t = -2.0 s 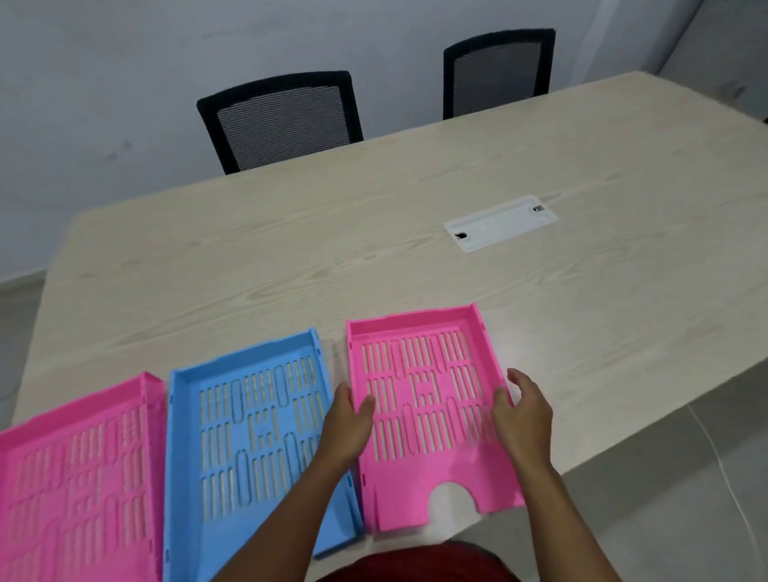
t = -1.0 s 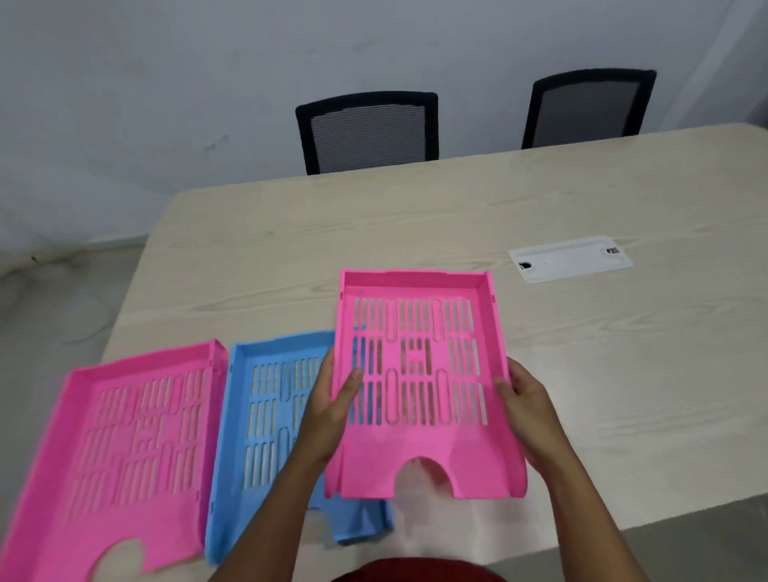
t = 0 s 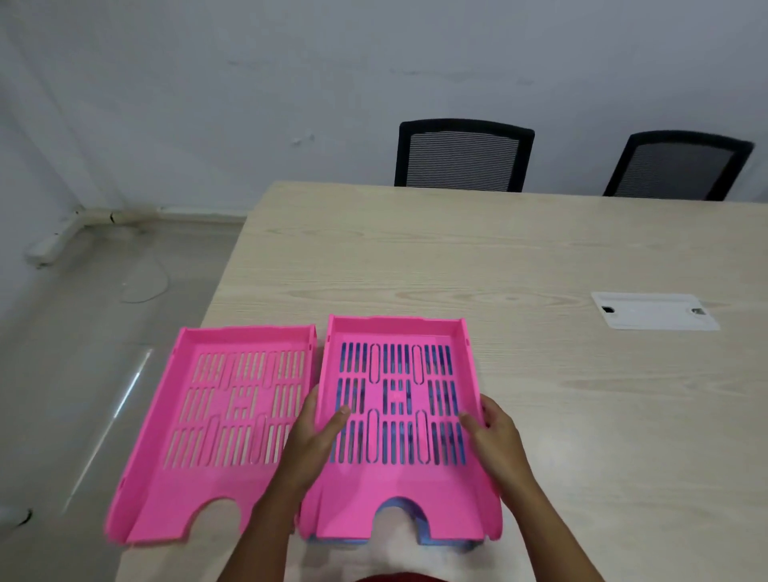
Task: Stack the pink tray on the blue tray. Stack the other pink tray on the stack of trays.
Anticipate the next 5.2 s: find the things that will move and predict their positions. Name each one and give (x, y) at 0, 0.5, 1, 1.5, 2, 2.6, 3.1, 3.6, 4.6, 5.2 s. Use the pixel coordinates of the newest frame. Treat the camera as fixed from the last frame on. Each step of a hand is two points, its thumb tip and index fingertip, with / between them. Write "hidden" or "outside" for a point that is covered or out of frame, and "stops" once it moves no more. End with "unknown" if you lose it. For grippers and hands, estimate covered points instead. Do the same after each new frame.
pink plastic tray: (398, 418) (397, 414) (431, 409) stops
pink plastic tray: (233, 422) (233, 422) (233, 422) (233, 422) (233, 422) (233, 422) (233, 422) (233, 422) (238, 422) (226, 372)
left hand: (351, 403)/(321, 376) (354, 398)/(321, 375) (394, 404)/(358, 373) (390, 403)/(354, 373) (390, 400)/(357, 371) (390, 404)/(356, 374) (354, 401)/(334, 368) (241, 411)/(224, 380) (142, 438)/(142, 430) (106, 398)/(125, 376)
right hand: (464, 414)/(457, 399) (464, 414)/(459, 398) (514, 407)/(489, 402) (515, 412)/(488, 403) (515, 407)/(491, 398) (504, 405)/(494, 388) (474, 388)/(475, 361) (327, 398)/(330, 368) (287, 424)/(310, 396) (291, 371)/(315, 341)

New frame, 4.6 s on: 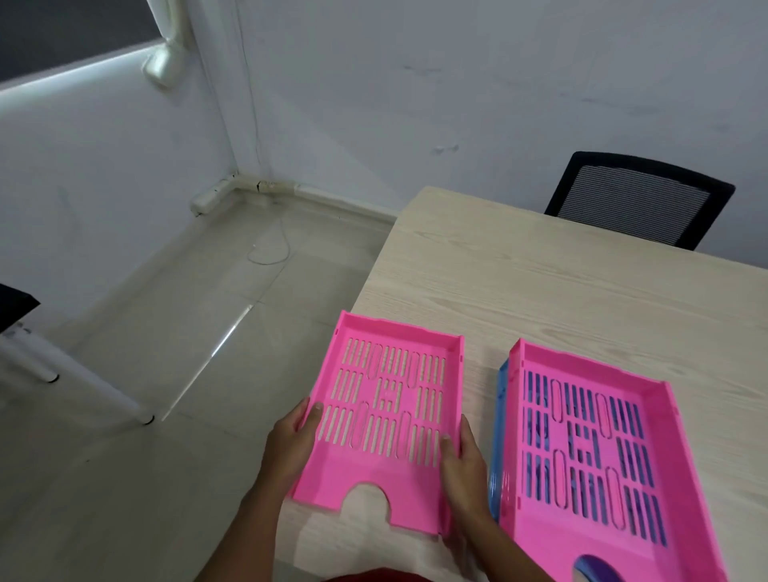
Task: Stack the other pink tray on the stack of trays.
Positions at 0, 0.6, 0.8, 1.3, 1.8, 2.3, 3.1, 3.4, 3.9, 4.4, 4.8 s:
pink plastic tray: (385, 414) (405, 368) (448, 374) (601, 444) (643, 467) (634, 471) (632, 459) (628, 451) (631, 454) (633, 459) (616, 455)
left hand: (321, 404)/(312, 395) (342, 370)/(337, 349) (394, 380)/(380, 350) (574, 459)/(515, 399) (597, 494)/(562, 438) (601, 503)/(546, 442) (586, 481)/(557, 427) (584, 466)/(554, 419) (596, 472)/(555, 422) (598, 470)/(553, 426) (571, 446)/(551, 436)
right hand: (444, 436)/(464, 413) (474, 389)/(495, 364) (526, 395)/(540, 371) (706, 480)/(708, 441) outside/(745, 468) (739, 516)/(740, 475) (743, 508)/(738, 468) (740, 499)/(729, 461) (743, 498)/(730, 461) (749, 497)/(741, 468) (722, 485)/(682, 480)

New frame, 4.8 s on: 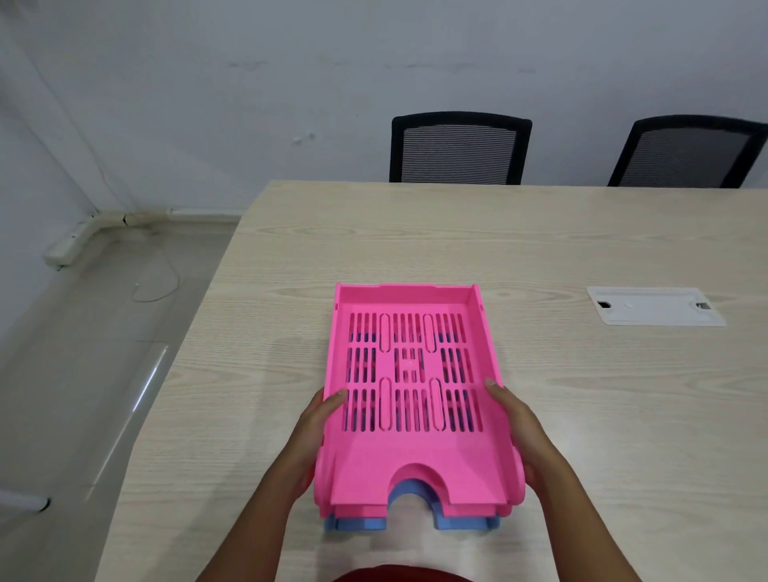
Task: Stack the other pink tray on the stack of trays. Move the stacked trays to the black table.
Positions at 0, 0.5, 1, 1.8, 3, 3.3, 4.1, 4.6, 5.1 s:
pink plastic tray: (410, 402) (405, 405) (401, 419) (158, 508) outside outside outside outside outside
blue plastic tray: (410, 418) (405, 421) (404, 435) (171, 520) outside outside outside outside outside
pink plastic tray: (410, 386) (408, 390) (402, 405) (119, 508) outside outside outside outside outside
left hand: (351, 393)/(354, 388) (350, 412)/(355, 408) (349, 445)/(349, 432) outside outside outside outside outside outside
right hand: (483, 383)/(466, 389) (485, 382)/(461, 392) (477, 390)/(456, 401) (172, 468)/(172, 484) outside outside outside outside outside

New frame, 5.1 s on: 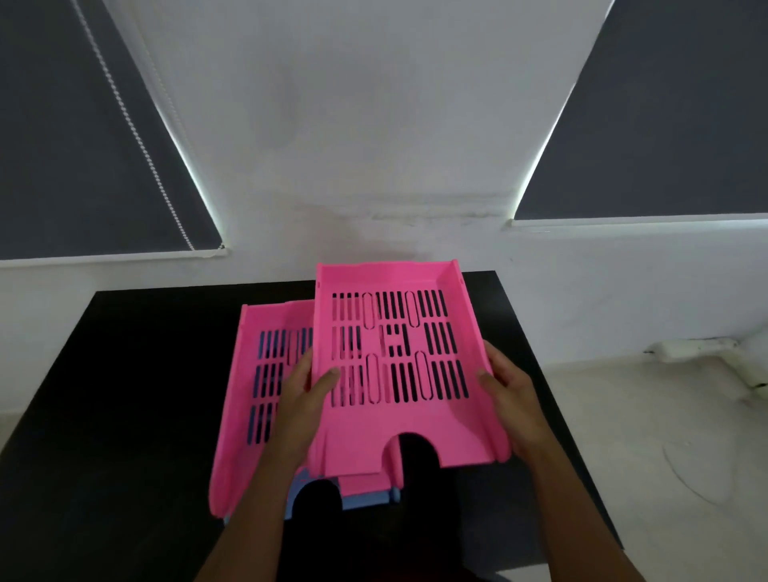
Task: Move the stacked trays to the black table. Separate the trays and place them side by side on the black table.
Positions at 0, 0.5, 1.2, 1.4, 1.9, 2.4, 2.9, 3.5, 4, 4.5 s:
pink plastic tray: (294, 397) (294, 397) (294, 397) (294, 397) (294, 397) (294, 397) (310, 393) (165, 405) (113, 425) (132, 425)
pink plastic tray: (400, 361) (476, 360) (471, 381) stops
left hand: (342, 368)/(333, 343) (442, 364)/(418, 337) (439, 390)/(428, 373) (437, 393)/(422, 378) (432, 368)/(416, 340) (282, 374)/(278, 346) (239, 392)/(243, 368) (66, 402)/(70, 388) (1, 420)/(31, 417) (47, 432)/(50, 422)
right hand: (474, 368)/(470, 337) (557, 361)/(554, 332) (544, 378)/(539, 353) (543, 385)/(537, 359) (529, 349)/(524, 334) (412, 371)/(413, 354) (384, 400)/(385, 378) (226, 417)/(226, 391) (151, 434)/(193, 392) (182, 436)/(206, 400)

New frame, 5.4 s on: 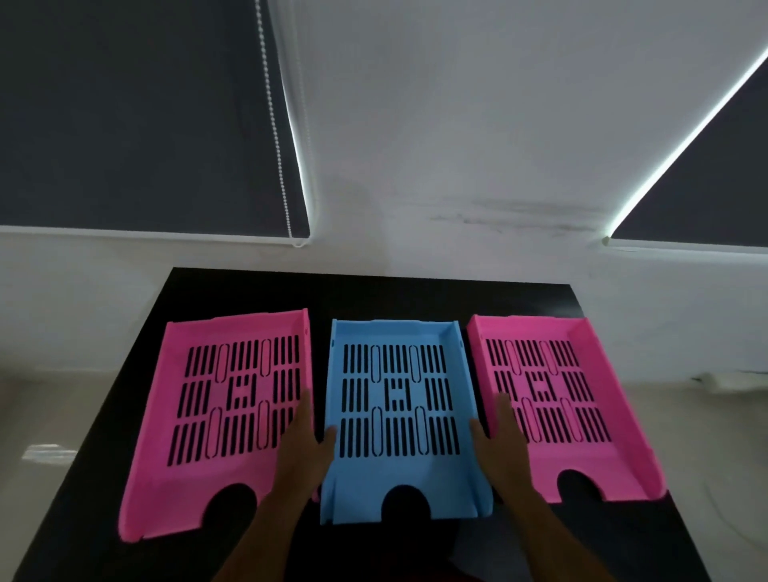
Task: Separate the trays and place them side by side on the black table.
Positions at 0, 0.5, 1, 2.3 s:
pink plastic tray: (238, 412) (257, 407) (261, 407) (279, 351)
blue plastic tray: (400, 413) (400, 412) (403, 410) (405, 361)
pink plastic tray: (550, 402) (539, 405) (536, 406) (528, 369)
left hand: (338, 427)/(305, 387) (336, 426)/(317, 392) (337, 423)/(321, 393) (347, 368)/(337, 349)
right hand: (470, 419)/(500, 391) (472, 419)/(479, 401) (473, 420)/(472, 407) (471, 370)/(472, 360)

